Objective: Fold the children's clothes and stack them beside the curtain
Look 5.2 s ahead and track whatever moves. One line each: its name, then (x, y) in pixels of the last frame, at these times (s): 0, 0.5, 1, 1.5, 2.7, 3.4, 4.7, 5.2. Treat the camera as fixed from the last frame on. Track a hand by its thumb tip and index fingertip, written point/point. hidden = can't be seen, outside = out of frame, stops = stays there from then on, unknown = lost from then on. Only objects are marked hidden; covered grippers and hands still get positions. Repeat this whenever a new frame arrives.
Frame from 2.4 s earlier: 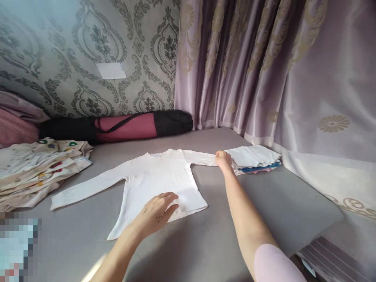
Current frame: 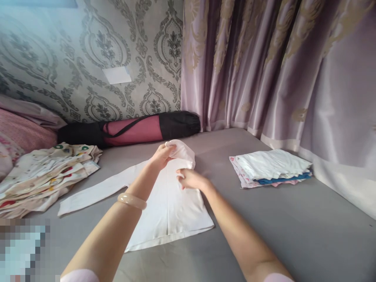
white long-sleeved child's shirt: (167, 196) (165, 199) (165, 199) (166, 199) (166, 197) (167, 198) (158, 198) (157, 199)
left hand: (179, 146)/(178, 146) (157, 162)/(155, 162) (155, 163)/(154, 161) (148, 165)/(145, 159) (156, 172)/(156, 165) (156, 173)/(154, 167) (115, 183)/(114, 178) (76, 197)/(70, 196)
right hand: (179, 177)/(176, 174) (184, 182)/(182, 176) (179, 172)/(181, 166) (179, 175)/(185, 165) (167, 168)/(168, 162) (176, 167)/(184, 157) (172, 161)/(177, 154) (159, 164)/(165, 157)

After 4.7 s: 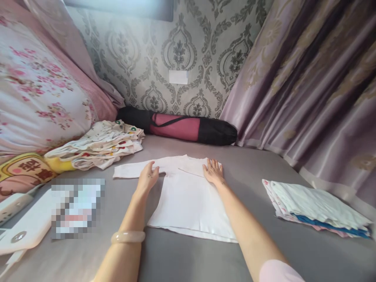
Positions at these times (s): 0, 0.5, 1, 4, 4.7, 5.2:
left hand: (157, 167)/(155, 162) (128, 168)/(123, 166) (126, 171)/(117, 172) (177, 169)/(178, 158) (189, 171)/(192, 162) (189, 169)/(182, 162)
right hand: (205, 165)/(209, 160) (193, 164)/(197, 159) (188, 163)/(189, 156) unknown

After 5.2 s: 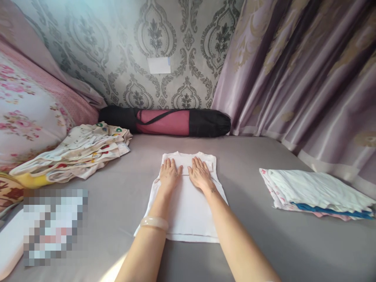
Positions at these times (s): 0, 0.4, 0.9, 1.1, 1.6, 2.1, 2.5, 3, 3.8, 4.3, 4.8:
left hand: (180, 167)/(173, 160) (180, 167)/(171, 160) (169, 178)/(164, 171) (162, 178)/(161, 174) (157, 182)/(159, 180) (157, 173)/(153, 176) (157, 167)/(155, 173) (162, 165)/(166, 165) (169, 167)/(170, 163) (188, 164)/(189, 156) (186, 166)/(186, 158)
right hand: (190, 167)/(193, 159) (195, 166)/(199, 159) (190, 162)/(191, 158) (172, 155)/(170, 155) (165, 154)/(165, 155) (171, 155)/(167, 154) (157, 165)/(162, 156) (187, 157)/(189, 151) (200, 160)/(200, 154) (193, 166)/(191, 155) (193, 168)/(191, 158)

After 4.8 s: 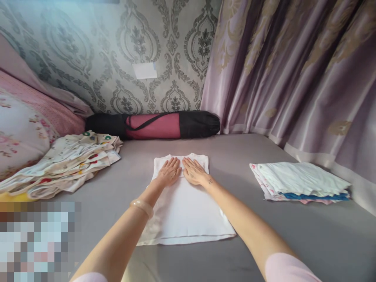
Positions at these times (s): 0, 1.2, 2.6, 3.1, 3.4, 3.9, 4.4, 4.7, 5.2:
white long-sleeved child's shirt: (183, 197) (180, 196) (179, 201) (180, 208) (181, 225) (181, 192) (182, 184) stops
left hand: (179, 168)/(178, 160) (159, 178)/(152, 174) (132, 236)/(142, 226) (120, 257)/(134, 242) (111, 278)/(124, 264) (147, 185)/(147, 187) (153, 173)/(153, 174) (153, 172)/(153, 173) (169, 182)/(171, 174)
right hand: (186, 169)/(184, 160) (210, 174)/(209, 166) (234, 221)/(218, 218) (244, 233)/(227, 233) (257, 255)/(235, 257) (219, 182)/(215, 183) (212, 170)/(211, 173) (211, 170)/(210, 171) (199, 175)/(195, 167)

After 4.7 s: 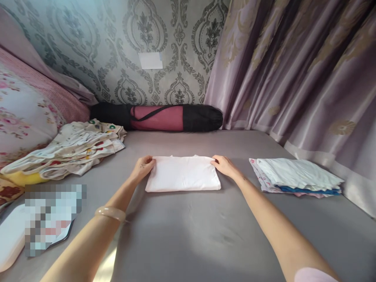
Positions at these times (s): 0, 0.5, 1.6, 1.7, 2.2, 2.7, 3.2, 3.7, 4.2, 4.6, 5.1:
left hand: (157, 161)/(156, 162) (171, 170)/(174, 164) (176, 173)/(175, 163) (172, 172)/(170, 162) (170, 172)/(164, 162) (182, 167)/(181, 159) (182, 170)/(181, 162) stops
right hand: (211, 162)/(210, 163) (201, 166)/(197, 158) (182, 172)/(188, 161) (187, 172)/(189, 163) (198, 170)/(201, 160) (187, 168)/(187, 157) (185, 171)/(185, 161) stops

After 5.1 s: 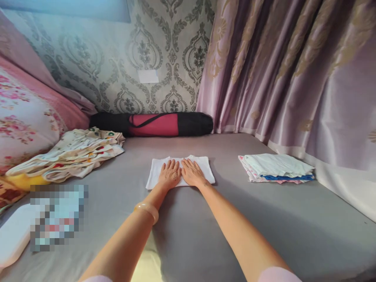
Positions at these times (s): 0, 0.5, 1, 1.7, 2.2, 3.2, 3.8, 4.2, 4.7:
left hand: (180, 170)/(178, 163) (179, 169)/(178, 164) (176, 168)/(176, 163) (171, 169)/(166, 163) (163, 168)/(160, 162) (165, 168)/(162, 162) (178, 170)/(178, 163) (170, 168)/(167, 162) (165, 166)/(163, 163)
right hand: (183, 169)/(181, 161) (182, 168)/(181, 161) (179, 168)/(177, 162) (187, 169)/(188, 161) (195, 166)/(196, 159) (198, 165)/(198, 158) (181, 169)/(179, 162) (187, 168)/(188, 161) (194, 165)/(194, 160)

